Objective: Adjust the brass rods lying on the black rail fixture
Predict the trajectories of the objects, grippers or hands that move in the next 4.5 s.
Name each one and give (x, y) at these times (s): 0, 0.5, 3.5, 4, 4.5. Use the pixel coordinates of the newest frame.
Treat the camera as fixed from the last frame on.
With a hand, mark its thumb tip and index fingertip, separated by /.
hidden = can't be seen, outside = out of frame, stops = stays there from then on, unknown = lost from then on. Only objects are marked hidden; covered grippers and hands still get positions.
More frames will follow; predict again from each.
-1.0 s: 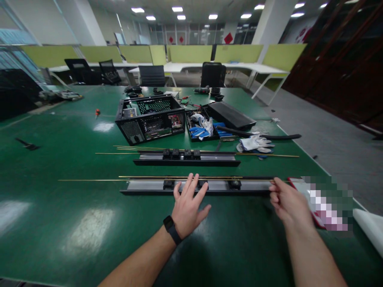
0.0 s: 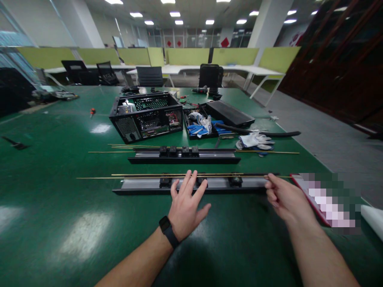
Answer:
long thin brass rod: (198, 177) (211, 176) (199, 177) (176, 177) (163, 178)

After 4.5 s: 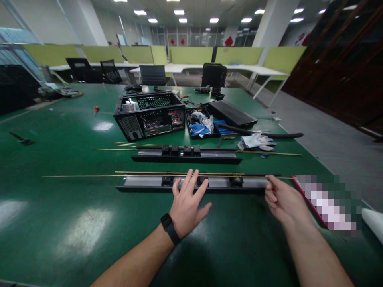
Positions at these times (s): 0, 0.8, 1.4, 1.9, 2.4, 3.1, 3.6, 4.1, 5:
long thin brass rod: (165, 176) (140, 177) (130, 177) (129, 177) (129, 177) (140, 177) (151, 177) (166, 175) (187, 176)
right hand: (265, 172)/(266, 179) (257, 173)/(258, 179) (250, 175)/(249, 179) (256, 173)/(246, 177) (254, 173)/(244, 176) (256, 174)/(262, 181) (267, 173)/(269, 179) (271, 172)/(272, 179) (264, 171)/(267, 179)

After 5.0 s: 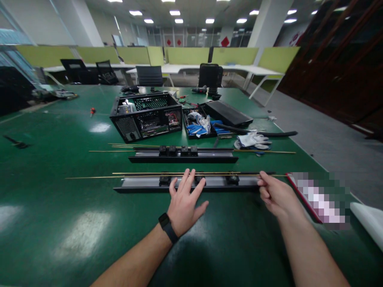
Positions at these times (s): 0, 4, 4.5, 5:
long thin brass rod: (184, 175) hidden hidden (168, 176)

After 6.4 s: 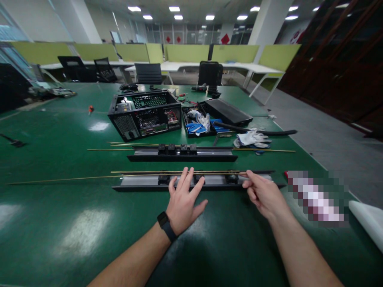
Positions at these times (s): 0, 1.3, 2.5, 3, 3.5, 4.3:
long thin brass rod: (127, 176) (127, 176) (175, 174) (197, 174) (218, 174) (241, 173)
right hand: (246, 170)/(244, 175) (253, 168)/(255, 175) (261, 167)/(259, 173) (261, 168)/(259, 173) (261, 169)/(258, 173) (270, 170)/(270, 174)

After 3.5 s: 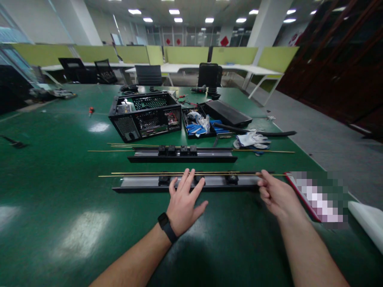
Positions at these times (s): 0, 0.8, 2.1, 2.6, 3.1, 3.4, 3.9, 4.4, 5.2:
long thin brass rod: (218, 175) (241, 174) (238, 174) (217, 174) (191, 175) (188, 175) (164, 175) (153, 176) (132, 177)
right hand: (261, 170)/(258, 174) (269, 170)/(269, 175) (262, 170)/(264, 176) (254, 171)/(257, 178) (248, 170)/(249, 177) (257, 171)/(257, 174) (250, 171)/(251, 176) stops

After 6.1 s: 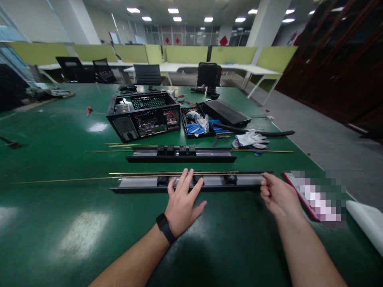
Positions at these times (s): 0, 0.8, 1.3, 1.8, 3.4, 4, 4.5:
long thin brass rod: hidden (158, 177) (175, 176) (201, 175) (240, 174) (256, 174) (255, 173)

